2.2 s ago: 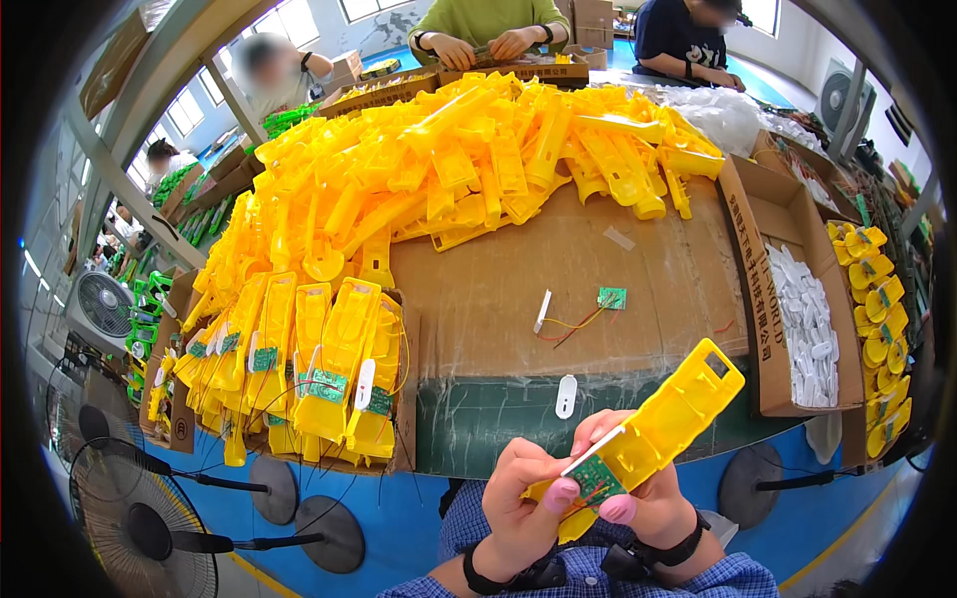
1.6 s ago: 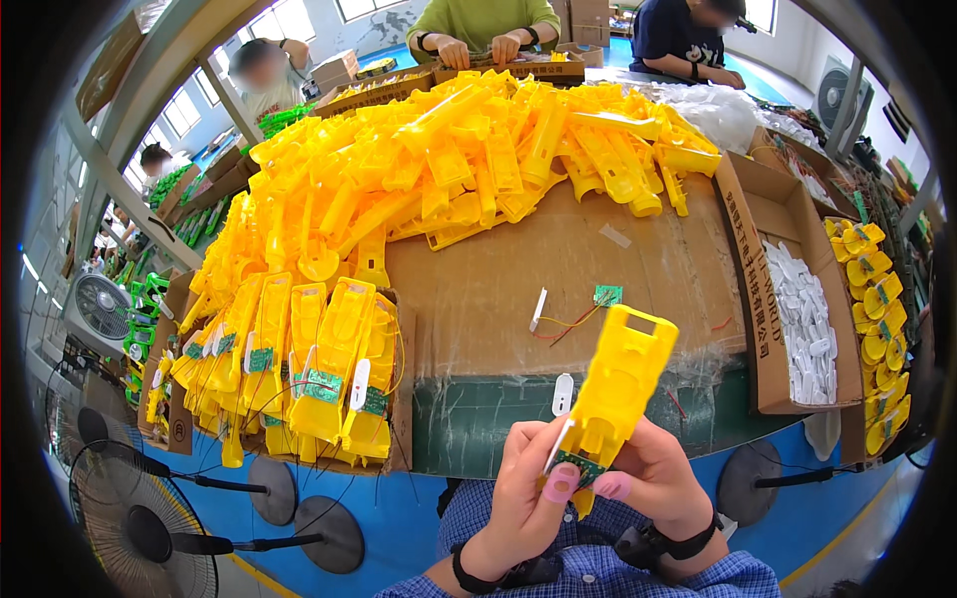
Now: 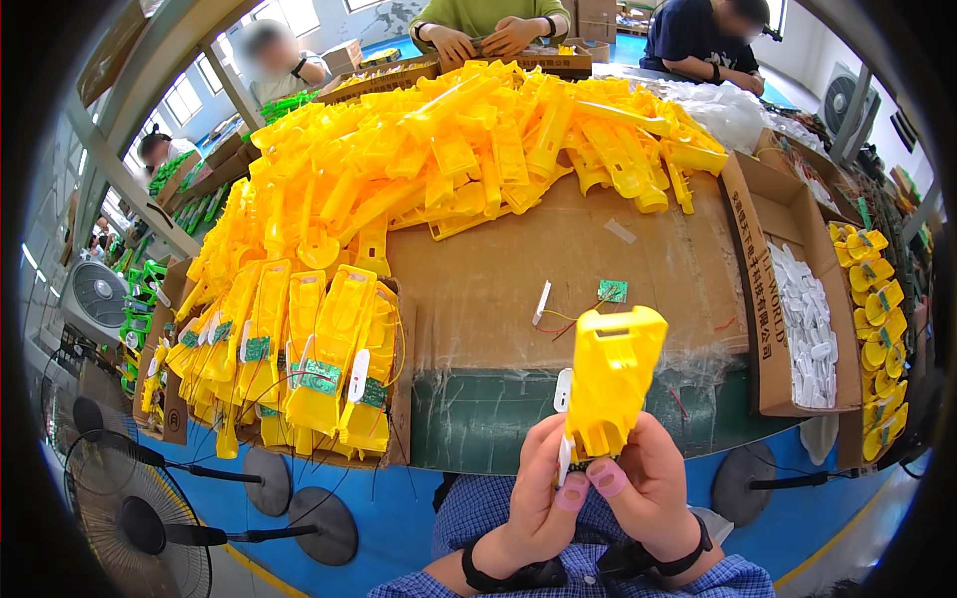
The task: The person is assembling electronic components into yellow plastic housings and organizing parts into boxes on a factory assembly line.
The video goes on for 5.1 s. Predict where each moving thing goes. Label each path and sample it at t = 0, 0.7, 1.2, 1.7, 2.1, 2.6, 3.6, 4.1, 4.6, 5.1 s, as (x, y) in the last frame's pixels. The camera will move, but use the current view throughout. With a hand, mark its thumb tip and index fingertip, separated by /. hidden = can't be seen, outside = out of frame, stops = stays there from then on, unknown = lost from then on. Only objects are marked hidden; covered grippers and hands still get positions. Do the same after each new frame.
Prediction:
yellow plastic housing with wired circuit board: (606, 392) (616, 410) (549, 411) (539, 399) (441, 388) (383, 395) (408, 390) (576, 437) (582, 424) (614, 455)
left hand: (574, 474)/(572, 421) (580, 483)/(571, 433) (556, 490)/(540, 428) (551, 474)/(522, 418) (439, 451)/(477, 387) (458, 463)/(384, 378) (492, 453)/(413, 390) (579, 510)/(553, 408) (565, 501)/(562, 410) (587, 533)/(579, 423)
right hand: (595, 468)/(594, 421) (585, 483)/(603, 423) (586, 486)/(583, 440) (582, 466)/(578, 421) (556, 523)/(551, 439) (578, 527)/(564, 491) (658, 548)/(658, 541) (680, 467)/(686, 386) (637, 408)/(629, 378) (646, 432)/(633, 400)

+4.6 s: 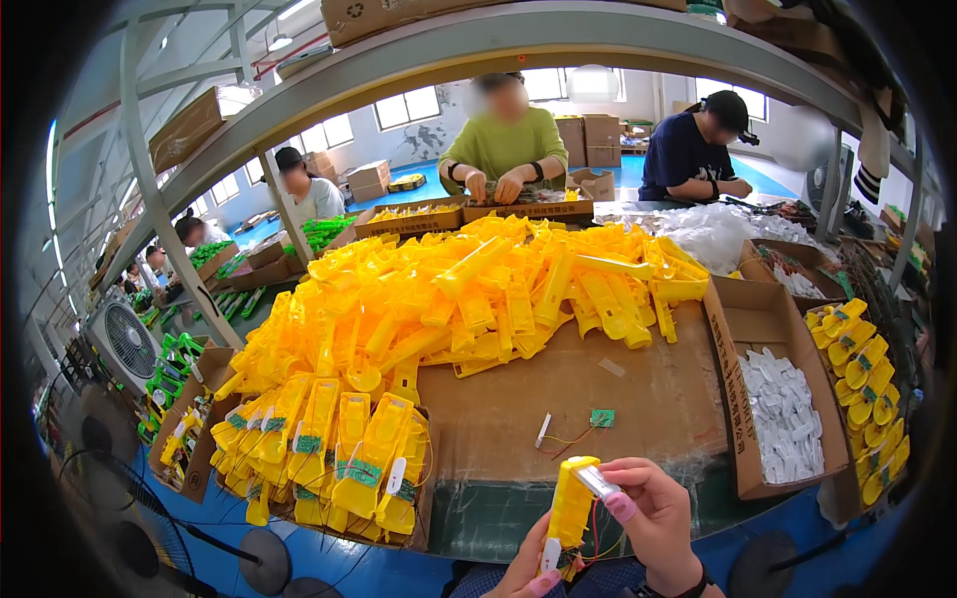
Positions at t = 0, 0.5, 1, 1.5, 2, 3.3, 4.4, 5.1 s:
yellow plastic housing with wired circuit board: (568, 516) (594, 539) (600, 534) (511, 507) (514, 490) (263, 396) (245, 403) (245, 403)
left hand: (555, 574)/(556, 510) outside/(568, 518) (578, 591)/(584, 527) (530, 531)/(520, 491) (526, 517)/(500, 482) (263, 420)/(255, 405) (258, 482)/(230, 482) (291, 501)/(256, 504)
right hand: (606, 499)/(602, 480) (618, 518)/(608, 496) (629, 509)/(612, 495) outside outside (661, 488)/(652, 477) (625, 490)/(612, 485) (614, 488)/(609, 472)

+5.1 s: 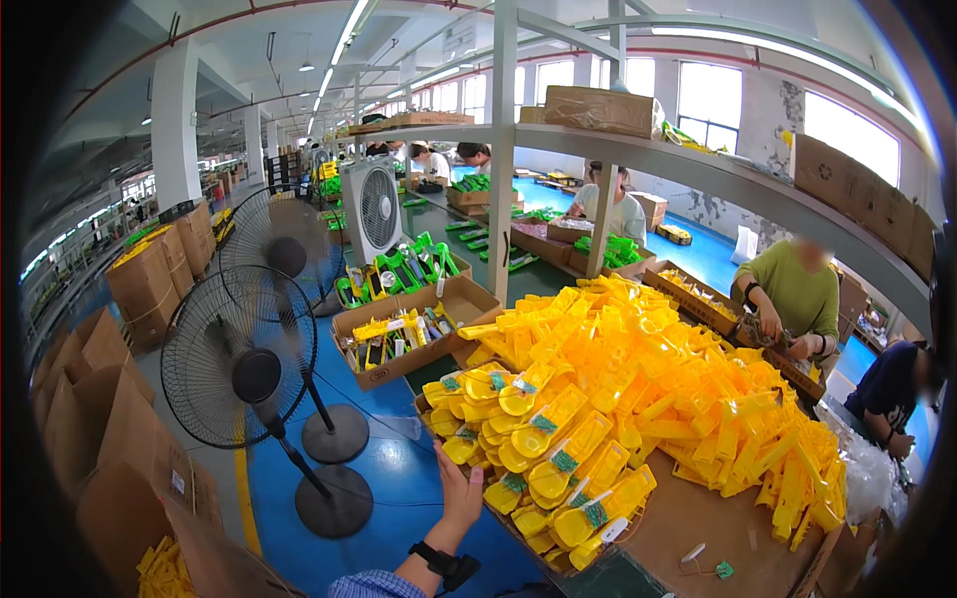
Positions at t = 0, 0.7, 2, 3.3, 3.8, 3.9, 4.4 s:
left hand: (476, 468)/(436, 444) (478, 518)/(466, 496) (630, 186)/(622, 142) unknown

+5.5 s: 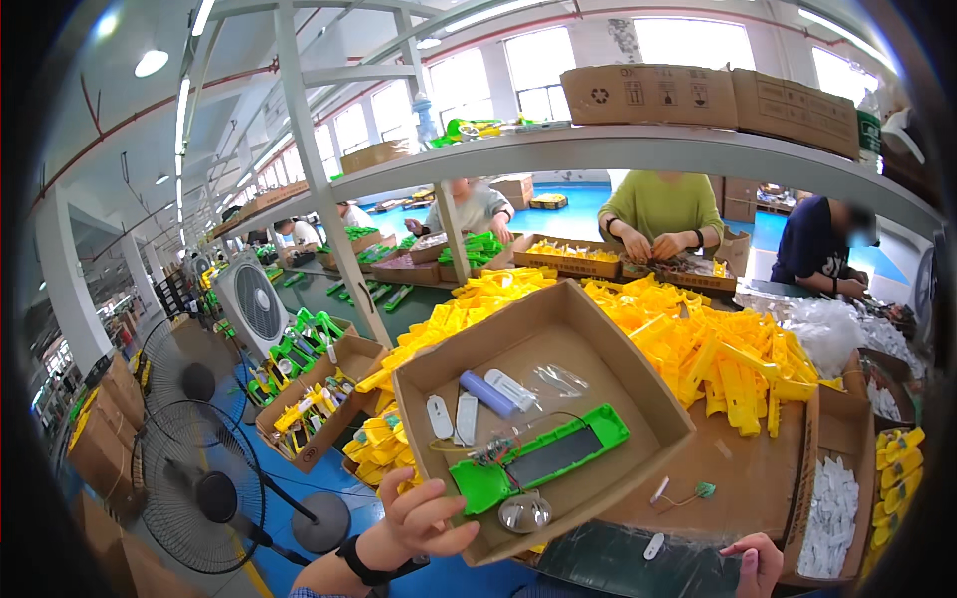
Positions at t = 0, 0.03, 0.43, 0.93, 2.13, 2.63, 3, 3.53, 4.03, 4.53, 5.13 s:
shallow cardboard box: (541, 419) (550, 426) (600, 455) (606, 441) (674, 463) (698, 452) (722, 471) (698, 478) (695, 479) (688, 483) (686, 484)
green housing with reflector and batteries: (541, 459) (549, 467) (593, 498) (595, 481) (675, 502) (689, 487) (706, 504) (686, 517) (680, 520) (668, 521) (665, 521)
clear plastic bag: (541, 398) (550, 405) (598, 437) (615, 438) (690, 468) (714, 457) (744, 482) (718, 481) (686, 492) (673, 494) (681, 465)
white oval plastic plate: (440, 417) (447, 422) (497, 429) (524, 434) hidden (646, 450) (681, 456) hidden hidden hidden (638, 476)
left hand: (462, 512)/(472, 523) (469, 521)/(480, 532) (500, 559)/(518, 568) (509, 528)/(525, 532) (614, 532)/(634, 531) (595, 533)/(622, 509) (647, 526)/(670, 488) (650, 523)/(675, 483) (644, 520)/(656, 498) (648, 492)/(643, 486) (643, 459)/(640, 441)
right hand: (753, 550)/(737, 552) (753, 552)/(738, 554) (760, 560)/(743, 564) (761, 557)/(744, 563) (770, 510)/(741, 491) (762, 502)/(747, 489) (746, 540)/(767, 514) (732, 544)/(744, 519) (730, 542)/(740, 519) stops

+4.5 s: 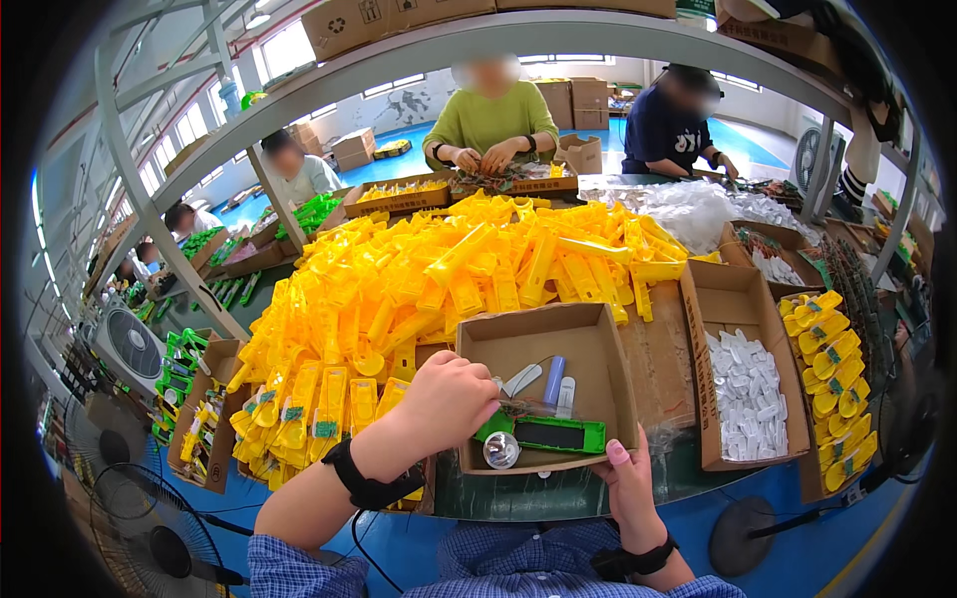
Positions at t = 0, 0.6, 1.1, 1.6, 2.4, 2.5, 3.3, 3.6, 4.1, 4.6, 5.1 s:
shallow cardboard box: (546, 387) (542, 389) (528, 395) (535, 387) (529, 391) (529, 391) (522, 391) (522, 391) (521, 392) (522, 391) (539, 400)
green housing with reflector and batteries: (541, 432) (536, 433) (532, 441) (534, 447) (530, 451) (530, 451) (542, 445) (543, 446) (545, 447) (538, 445) (522, 373)
clear plastic bag: (526, 404) (520, 370) hidden hidden hidden hidden (563, 419) (568, 421) (573, 419) (570, 427) (545, 322)
white oval plastic plate: hidden (487, 392) hidden hidden hidden hidden hidden hidden hidden hidden (484, 455)
left hand: (495, 408)/(489, 402) (470, 374)/(463, 355) (499, 455)/(538, 363) (533, 447)/(532, 399) (539, 449)/(536, 425) (540, 448)/(537, 424) (558, 443)/(559, 415) (561, 450)/(561, 421) (566, 451)/(577, 418) (566, 450)/(570, 424) (554, 368)/(551, 350)
right hand: (616, 442)/(622, 415) (613, 441)/(618, 414) (600, 449)/(612, 415) (602, 449)/(615, 415) (598, 450)/(612, 416) (598, 450)/(612, 416) (594, 454)/(609, 415) (594, 454)/(609, 415) (593, 454)/(611, 415) (592, 453)/(607, 415) (602, 451)/(613, 418)

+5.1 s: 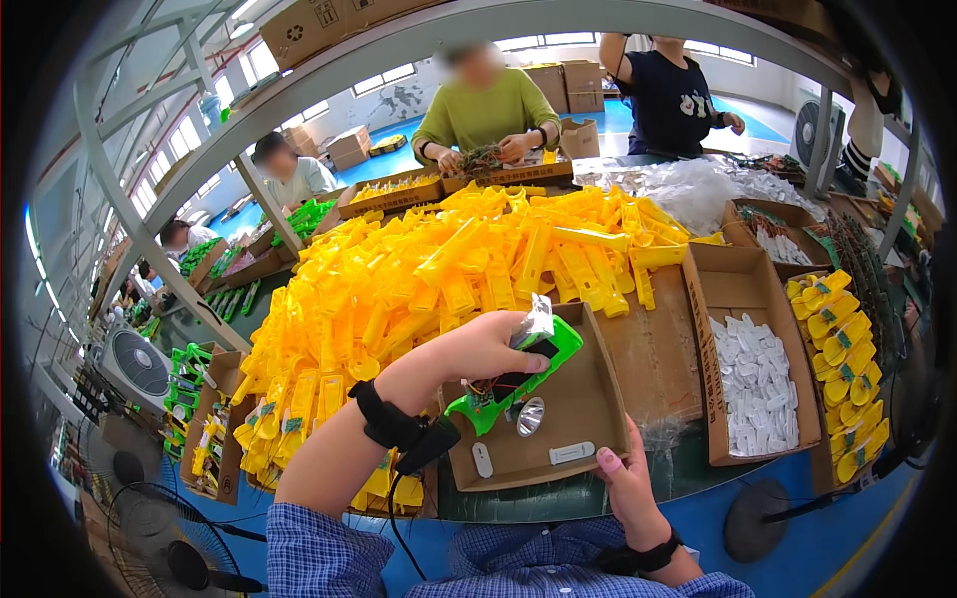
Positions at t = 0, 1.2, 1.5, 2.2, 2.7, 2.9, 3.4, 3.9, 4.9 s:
shallow cardboard box: (535, 401) (511, 398) (512, 395) (542, 352) (558, 327) (570, 331) (551, 342) (526, 352) (580, 358)
green housing with reflector and batteries: (516, 374) (501, 389) (369, 311) (125, 121) (202, 108) (216, 106) (216, 106) hidden hidden
white oval plastic plate: (481, 459) (470, 468) (469, 460) hidden hidden hidden (497, 394) (471, 426) (548, 382)
left hand: (545, 370)/(543, 350) (508, 349)/(512, 347) (384, 246)/(394, 257) (172, 129)/(176, 134) (198, 124)/(197, 141) (219, 121)/(203, 147) (181, 96)/(157, 112) (473, 412)/(477, 404) (522, 398)/(543, 383)
right hand: (602, 452)/(614, 414) (595, 442)/(602, 407) (595, 435)/(599, 402) (614, 413)/(619, 392) (628, 391)/(633, 377) (626, 400)/(637, 383) (613, 397)/(632, 375) (602, 413)/(620, 374) (651, 426)/(662, 388)

